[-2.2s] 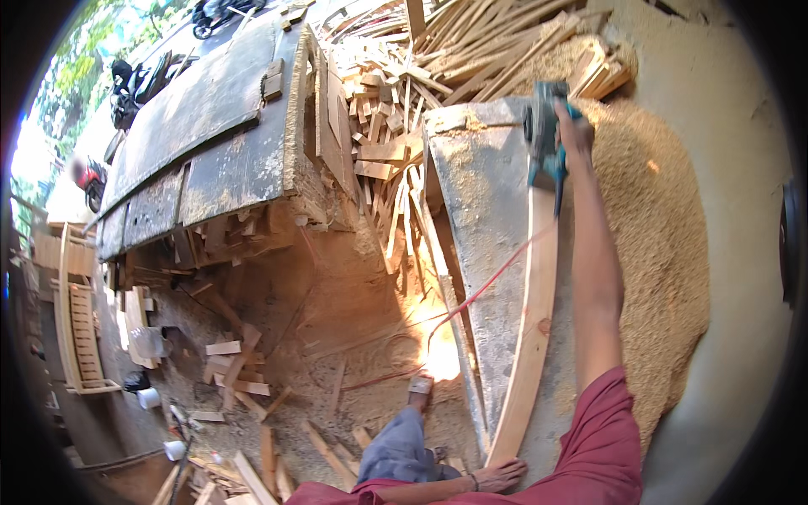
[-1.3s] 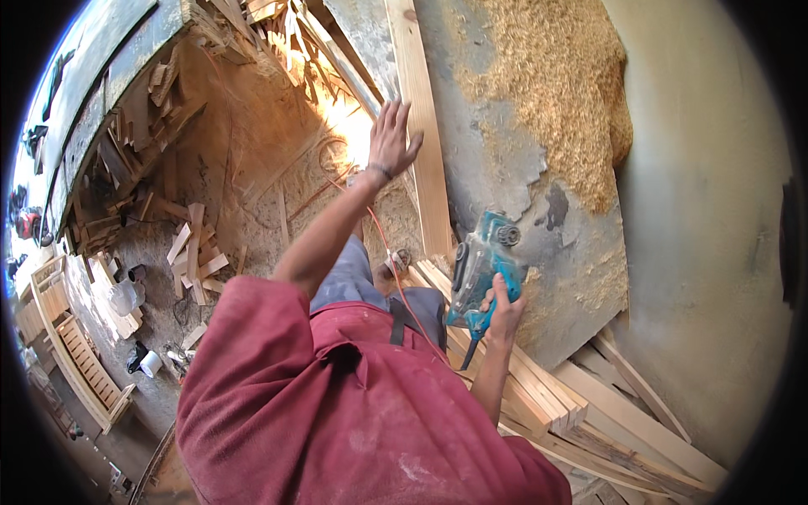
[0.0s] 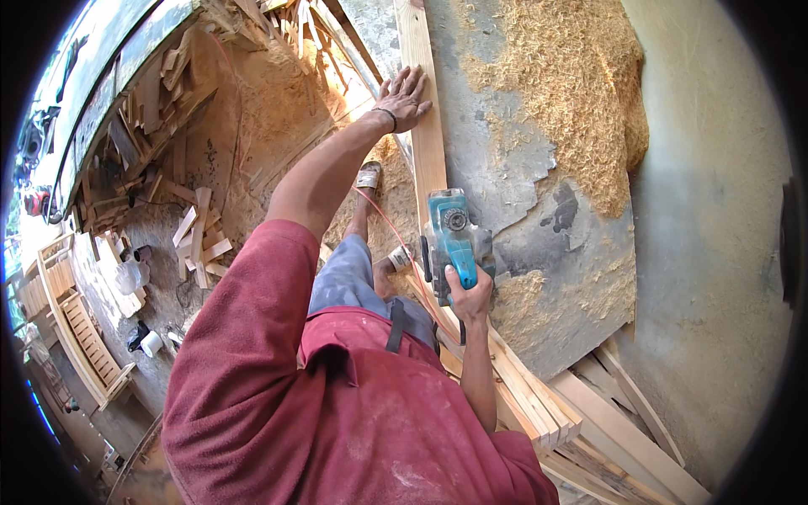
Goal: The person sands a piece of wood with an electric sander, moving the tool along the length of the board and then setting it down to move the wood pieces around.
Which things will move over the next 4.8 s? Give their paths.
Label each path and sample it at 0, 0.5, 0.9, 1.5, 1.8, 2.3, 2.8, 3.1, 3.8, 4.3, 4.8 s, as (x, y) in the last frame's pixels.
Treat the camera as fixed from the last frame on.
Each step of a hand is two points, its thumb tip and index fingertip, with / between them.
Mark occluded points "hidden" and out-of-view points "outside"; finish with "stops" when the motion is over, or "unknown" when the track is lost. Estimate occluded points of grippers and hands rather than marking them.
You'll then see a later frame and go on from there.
teal electric planer: (453, 246) (449, 194) (434, 112) (418, 26) (417, 1) outside outside outside outside (494, 131) (482, 286)
long pale wooden board: (424, 114) (419, 70) (419, 70) (419, 70) (419, 70) (419, 70) (415, 14) (414, 3) outside (407, 30) (419, 80)
left hand: (428, 103)/(422, 75) (417, 81)/(419, 65) (356, 176)/(357, 170) (441, 272)/(437, 247) (418, 274)/(416, 279) (429, 112)/(432, 85) (454, 88)/(460, 54) (453, 93)/(461, 59) (452, 89)/(457, 53) (409, 201)/(413, 198) (450, 196)/(405, 154)
right hand: (450, 266)/(457, 278) (446, 206)/(452, 219) (436, 110)/(439, 125) (418, 10)/(425, 26) outside outside outside outside outside (529, 117)/(520, 131) (509, 282)/(499, 287)

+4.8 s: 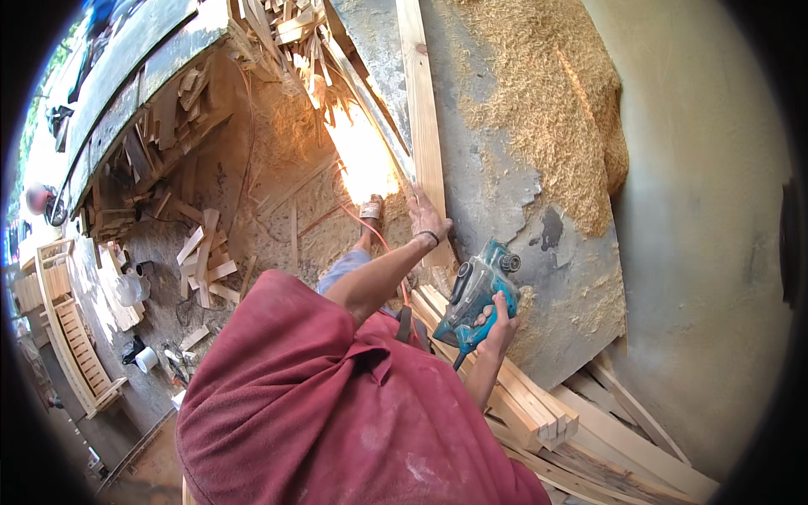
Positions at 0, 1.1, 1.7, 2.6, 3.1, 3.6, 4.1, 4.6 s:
teal electric planer: (478, 298) (473, 299) (471, 296) (447, 298) (448, 294) (465, 305) (463, 302) (447, 293)
long pale wooden board: (424, 120) (421, 111) (421, 102) (425, 125) (426, 106) (428, 116) (424, 116) (432, 137)
left hand: (449, 223)/(410, 185) (414, 201)/(410, 210) (421, 182)/(414, 193) (428, 177)/(428, 148) (444, 168)/(433, 130) (446, 218)/(433, 178) (446, 179)/(432, 147) (434, 152)/(428, 123)
right hand: (502, 292)/(494, 298) (488, 293)/(484, 305) (481, 297)/(476, 308) (446, 310)/(448, 321) (445, 312)/(448, 323) (463, 322)/(461, 328) (460, 318)/(461, 325) (443, 315)/(448, 324)

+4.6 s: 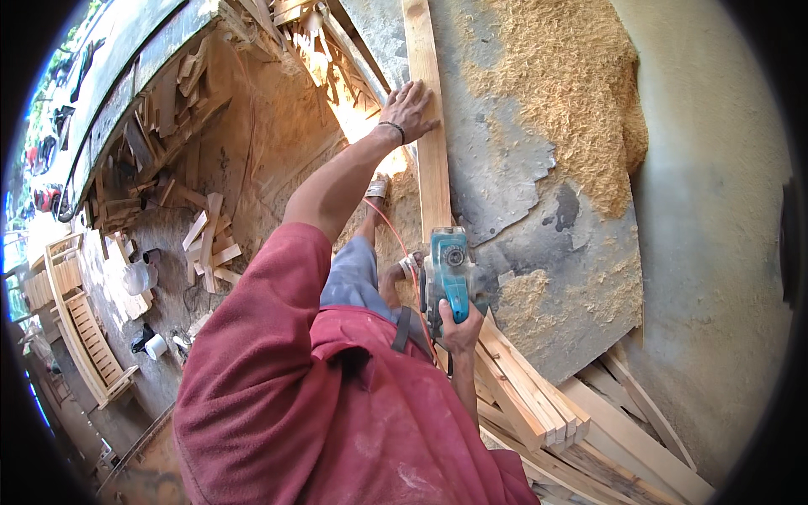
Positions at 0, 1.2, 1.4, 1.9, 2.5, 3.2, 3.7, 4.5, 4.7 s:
teal electric planer: (449, 275) (451, 229) (448, 205) (445, 167) (442, 143) (438, 94) (434, 58) (430, 4) outside
long pale wooden board: (428, 101) (429, 92) (425, 71) (425, 71) (425, 71) (425, 71) (427, 117) (426, 70) (424, 55)
left hand: (436, 121)/(428, 90) (407, 101)/(428, 83) (404, 96)/(428, 79) (390, 178)/(391, 159) (423, 296)/(424, 289) (443, 269)/(446, 258) (459, 244)/(474, 224) (464, 177)/(477, 159) (465, 184)/(485, 156)
right hand: (445, 300)/(451, 310) (445, 246)/(452, 259) (442, 218)/(449, 232) (438, 175)/(444, 187) (435, 143)/(441, 159) (431, 85)/(434, 104) (425, 43)/(432, 62) outside/(428, 5) outside

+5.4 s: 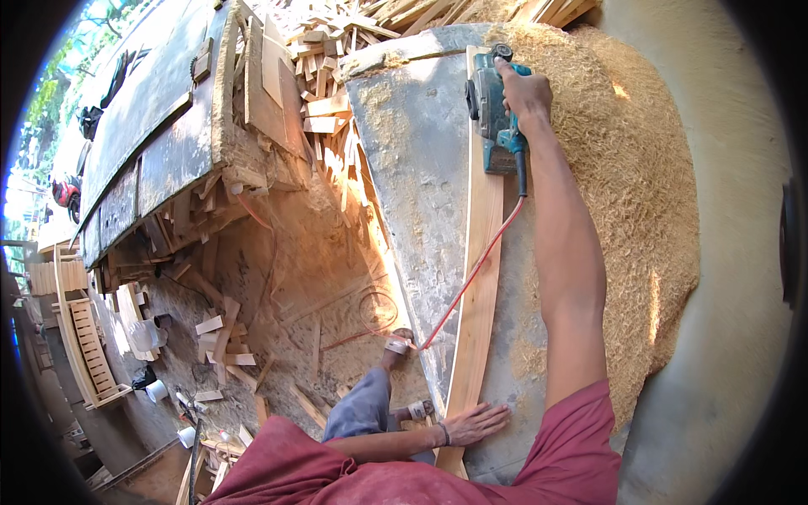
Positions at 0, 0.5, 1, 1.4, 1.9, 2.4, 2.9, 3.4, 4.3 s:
teal electric planer: (496, 107) (494, 70) (495, 50) (518, 129) (512, 431) (448, 492) (442, 487) (445, 479) (453, 446)
long pale wooden board: (484, 246) (486, 229) (488, 225) (501, 239) (483, 273) (483, 273) (479, 301) (471, 347) outside
left hand: (484, 433)/(506, 419) (484, 438)/(506, 426) (482, 440)/(503, 423) (481, 439)/(503, 420) outside (466, 379)/(480, 353) unknown
right hand: (496, 64)/(504, 89) (490, 23)/(500, 48) (489, 5)/(500, 32) (546, 90)/(546, 112) (544, 432)/(534, 434) (440, 504)/outside (430, 501)/(435, 502) (433, 493)/(439, 495) (442, 453)/(448, 451)

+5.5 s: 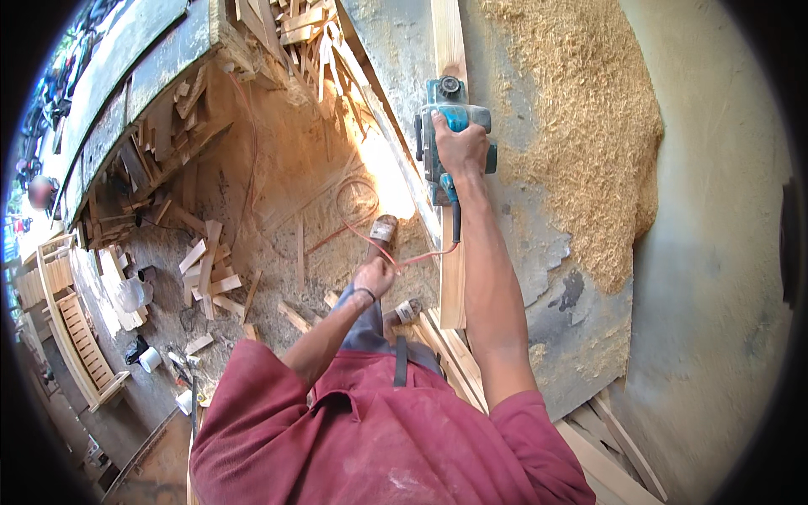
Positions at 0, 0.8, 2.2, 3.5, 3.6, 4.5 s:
teal electric planer: (452, 136) (451, 48) outside (507, 159) (513, 198) (512, 345)
long pale wooden board: (451, 221) (452, 98) (449, 26) (456, 99) (456, 99) (404, 162)
left hand: (391, 267)/(385, 269) (476, 275)/(490, 254) (488, 159)/(500, 132) (416, 156)/(416, 156) (432, 186)/(416, 174) (416, 241)/(425, 236)
right hand: (436, 114)/(446, 139) (440, 23)/(448, 44) outside (545, 138)/(537, 155) (550, 179)/(541, 194) (531, 330)/(522, 342)

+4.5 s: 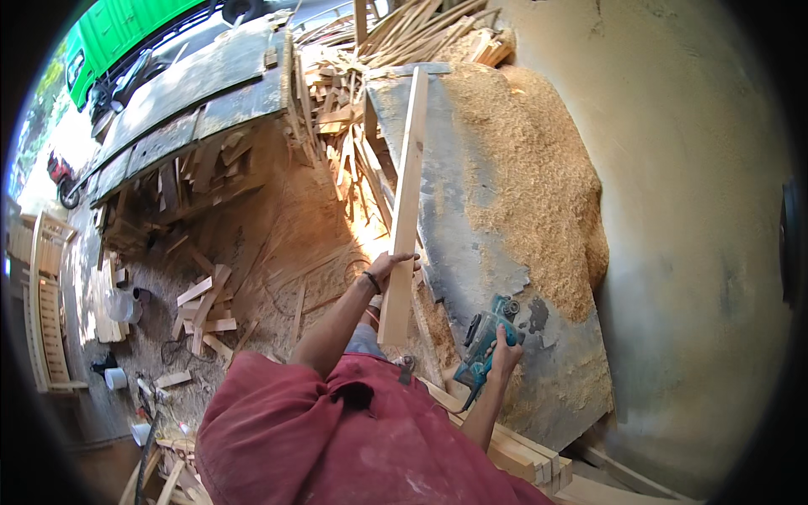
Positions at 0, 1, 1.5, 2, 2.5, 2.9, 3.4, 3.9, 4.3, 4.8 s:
teal electric planer: (489, 343) (488, 313) (521, 322) stops
long pale wooden board: (407, 202) (379, 209) (401, 208) (424, 209) (438, 224) (415, 358) (314, 457) outside (456, 474) (481, 453)
left hand: (411, 252)/(417, 257) (367, 242)/(380, 250) (390, 234)/(405, 244) (437, 253)/(439, 255) (414, 201)/(418, 207) (439, 155)/(446, 174) (406, 316)/(395, 333) (386, 346)/(379, 352) (392, 239)/(386, 240) (360, 267)/(361, 267)
right hand: (503, 326)/(496, 340) (496, 303)/(495, 315) (528, 328)/(529, 332) (450, 341)/(465, 303) (448, 393)/(472, 388) outside unknown

